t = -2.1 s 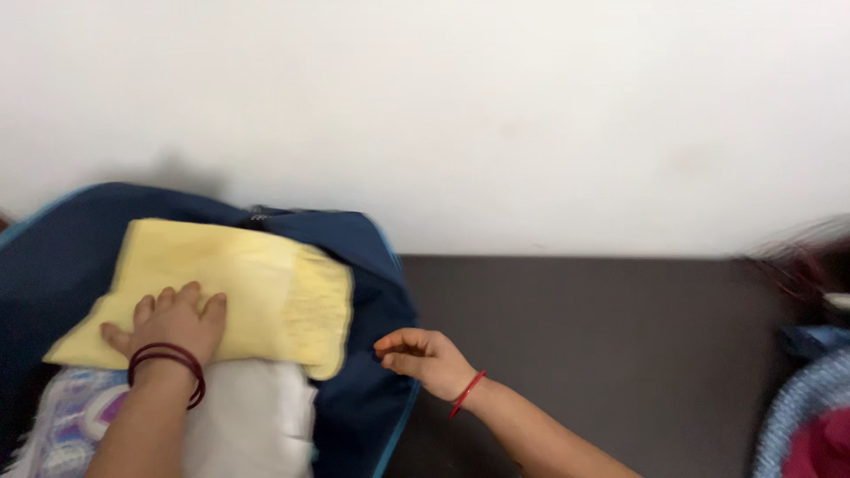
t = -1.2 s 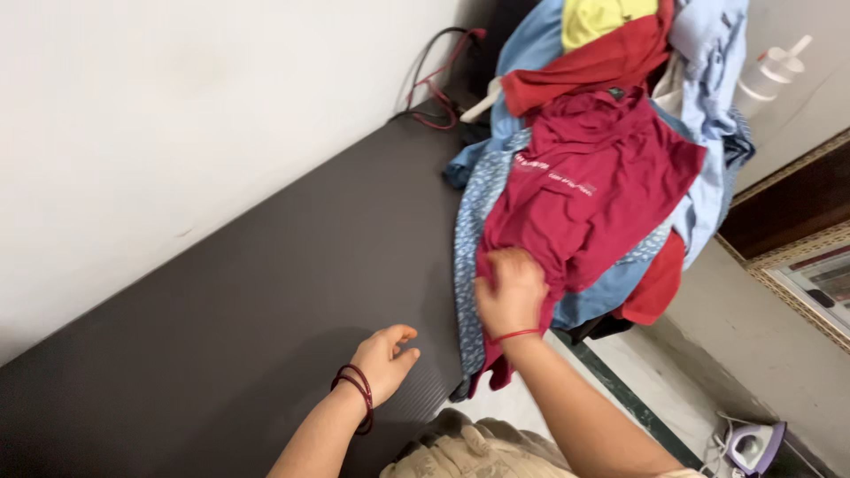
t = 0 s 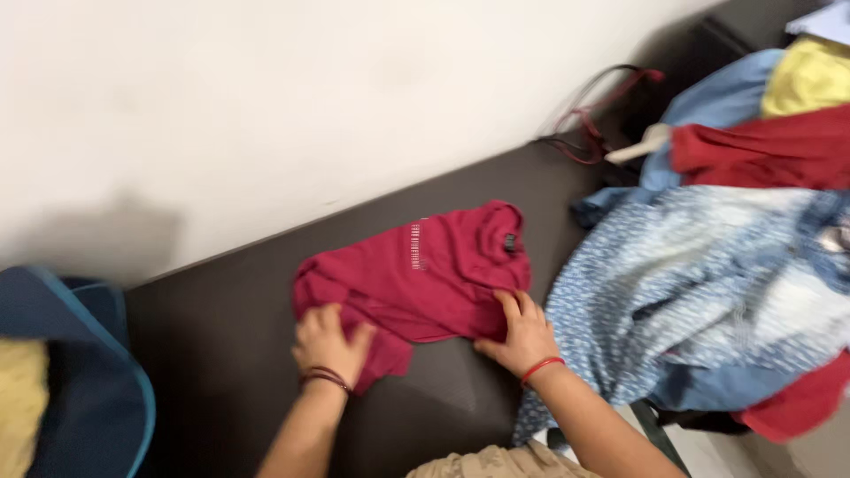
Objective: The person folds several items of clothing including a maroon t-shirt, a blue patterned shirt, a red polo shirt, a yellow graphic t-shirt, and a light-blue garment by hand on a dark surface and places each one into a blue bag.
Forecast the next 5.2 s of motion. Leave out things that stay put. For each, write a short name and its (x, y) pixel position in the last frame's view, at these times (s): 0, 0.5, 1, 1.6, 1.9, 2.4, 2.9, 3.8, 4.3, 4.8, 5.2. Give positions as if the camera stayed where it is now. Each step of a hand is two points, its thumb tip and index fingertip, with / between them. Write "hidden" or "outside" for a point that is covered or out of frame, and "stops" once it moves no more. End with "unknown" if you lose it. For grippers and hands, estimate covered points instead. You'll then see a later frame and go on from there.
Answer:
maroon t-shirt: (412, 285) (415, 351) (351, 291) (365, 321) (381, 326) (324, 166) (370, 313) (377, 317) (383, 324) (379, 309) (369, 314)
left hand: (368, 330)/(336, 305) (216, 391)/(232, 381) (287, 358)/(283, 352) (302, 397)/(308, 370) (279, 426)/(266, 414) (20, 234)/outside (251, 473)/(260, 460) outside/(259, 461) outside (228, 458)/(221, 444) (233, 458)/(187, 427)
right hand: (487, 342)/(499, 293) (591, 311)/(572, 297) (501, 294)/(499, 287) (500, 313)/(496, 296) (560, 323)/(544, 323) (584, 88)/(567, 60) (569, 326)/(575, 322) (557, 343)/(575, 336) (584, 355)/(587, 345) (593, 271)/(561, 275) (546, 277)/(553, 263)

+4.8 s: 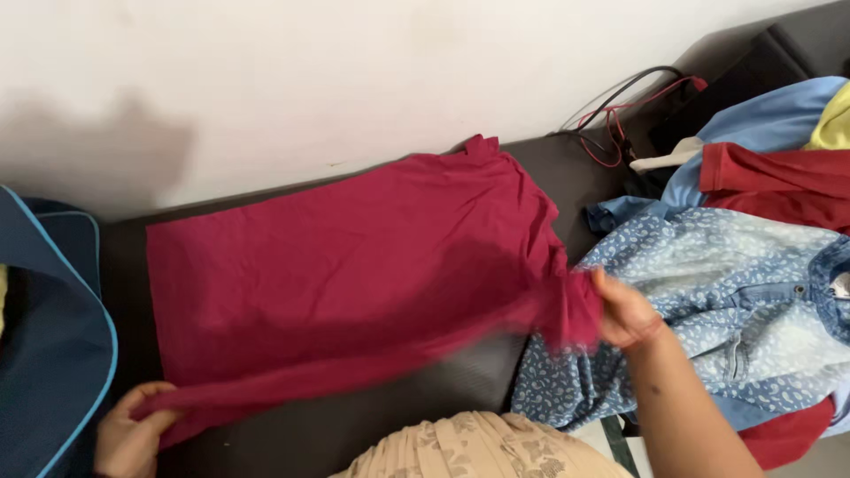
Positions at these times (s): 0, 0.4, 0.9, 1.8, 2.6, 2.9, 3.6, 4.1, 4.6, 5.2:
maroon t-shirt: (365, 279) (354, 282) (357, 292) (360, 286) (374, 312) (366, 320) (356, 317) (441, 294) (446, 295) (402, 306)
left hand: (187, 405)/(182, 389) (191, 405)/(148, 367) (304, 363)/(285, 336) (218, 274)/(205, 246) (179, 336)/(177, 340) (156, 364)/(162, 355) (166, 329)/(122, 368) (369, 281)/(358, 263) (338, 324)/(287, 303) (362, 299)/(362, 236)
right hand: (595, 277)/(561, 275) (543, 274)/(553, 262) (475, 306)/(477, 279) (486, 148)/(494, 144) (565, 259)/(550, 260) (558, 283)/(551, 278) (545, 304)/(533, 304) (483, 337)/(464, 329) (484, 346)/(469, 340) (482, 350)/(464, 347)

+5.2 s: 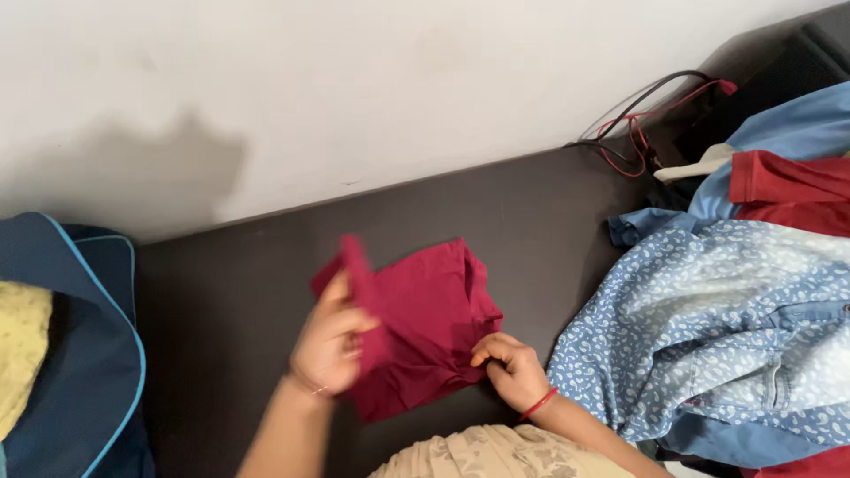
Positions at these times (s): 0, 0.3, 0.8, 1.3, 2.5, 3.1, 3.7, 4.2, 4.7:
maroon t-shirt: (412, 325) (429, 324) (434, 311) (418, 311) (420, 343) outside (24, 472) (1, 407) (1, 407)
blue patterned shirt: (724, 325) (724, 325) (724, 325) (724, 325) (724, 325) (724, 325) (724, 325) (724, 325) (769, 342)
left hand: (371, 319)/(372, 255) (434, 291)/(407, 253) (407, 313)/(410, 296) (400, 378)/(404, 350) (362, 380)/(338, 321) outside outside (188, 353)/(145, 309) (494, 363)/(485, 347)
right hand: (496, 366)/(478, 362) (510, 359)/(495, 353) (474, 317)/(454, 322) (506, 288)/(463, 299) (439, 354)/(422, 320) outside outside (309, 406)/(299, 394) (582, 366)/(598, 334)

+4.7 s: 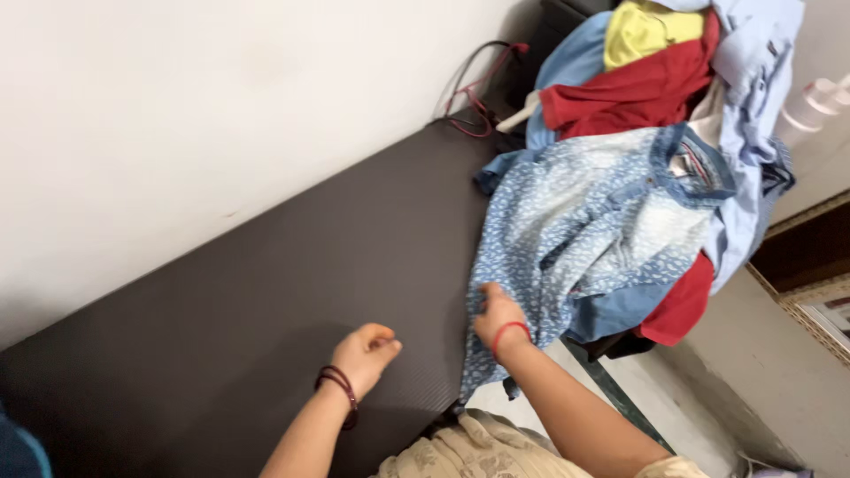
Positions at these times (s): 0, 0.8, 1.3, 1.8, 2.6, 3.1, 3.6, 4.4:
blue patterned shirt: (598, 239) (552, 250) (367, 345) (346, 356) (228, 228) (276, 309) (298, 332) (291, 320)
left hand: (398, 343)/(390, 334) (360, 345)/(357, 347) (109, 379)/(99, 386) (190, 382)/(194, 385) (25, 403)/(11, 391) (220, 412)/(218, 369) outside (250, 449)/(201, 433)
right hand: (480, 317)/(485, 286) (469, 314)/(461, 308) (485, 311)/(489, 283) (413, 286)/(426, 238) (471, 161)/(459, 144) (428, 260)/(435, 235) (529, 306)/(515, 298) (497, 274)/(506, 251)

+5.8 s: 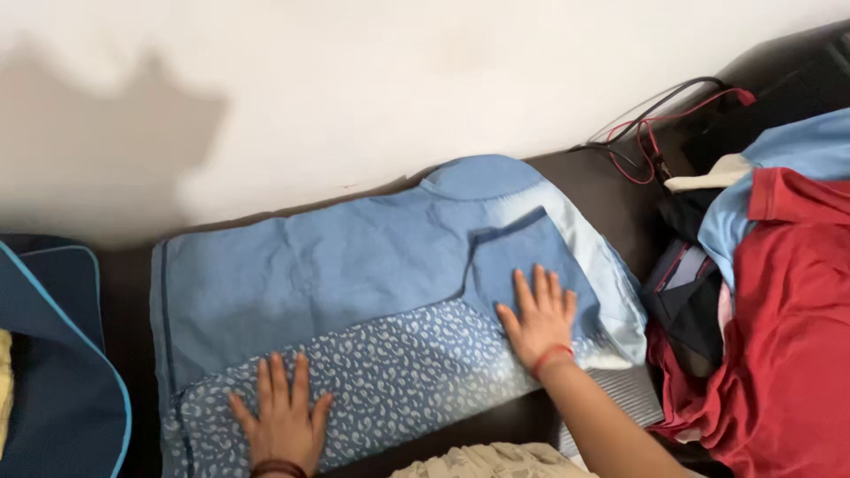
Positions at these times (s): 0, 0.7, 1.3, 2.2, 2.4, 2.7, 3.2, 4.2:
blue patterned shirt: (392, 319) (394, 316) (429, 342) (399, 359) (396, 362) (391, 358) (456, 355) (462, 370)
left hand: (326, 393)/(293, 351) (262, 306)/(247, 279) (227, 356)/(227, 341) (230, 427)/(227, 406) (216, 412)/(175, 410) (217, 392)/(144, 411) (331, 367)/(307, 339) (372, 371)/(362, 320)
right hand: (499, 307)/(519, 270) (528, 202)/(536, 194) (583, 291)/(580, 279) (618, 365)/(610, 352) (605, 364)/(596, 342) (563, 354)/(544, 307) (518, 397)/(504, 374) (467, 410)/(450, 398)

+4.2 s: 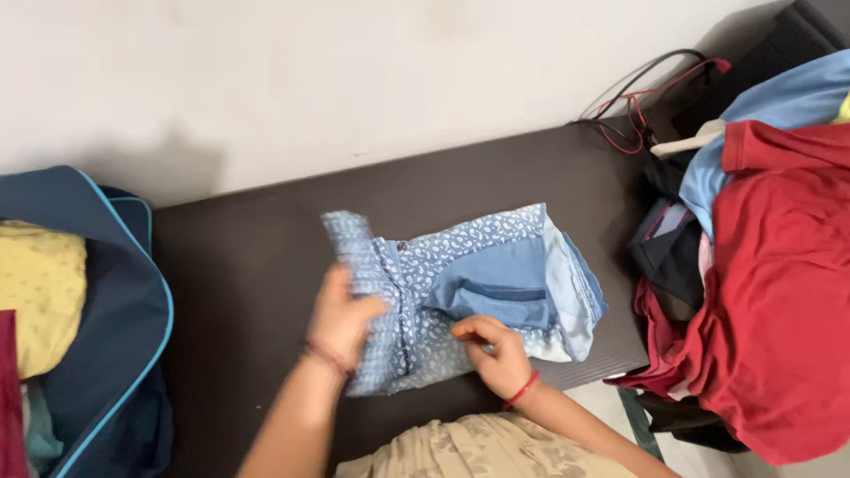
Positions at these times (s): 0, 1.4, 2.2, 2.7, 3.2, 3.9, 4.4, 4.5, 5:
blue patterned shirt: (465, 299) (486, 300) (463, 297) (454, 311) (435, 357) outside outside outside outside
left hand: (385, 301)/(375, 259) (471, 311)/(464, 287) (464, 320)/(460, 285) (420, 307)/(373, 277) (397, 354)/(353, 335) outside outside outside (208, 316)/(171, 271)
right hand: (473, 346)/(456, 335) (513, 325)/(508, 300) (488, 345)/(473, 319) (488, 332)/(506, 290) (475, 359)/(467, 335) outside outside outside (310, 375)/(287, 373)

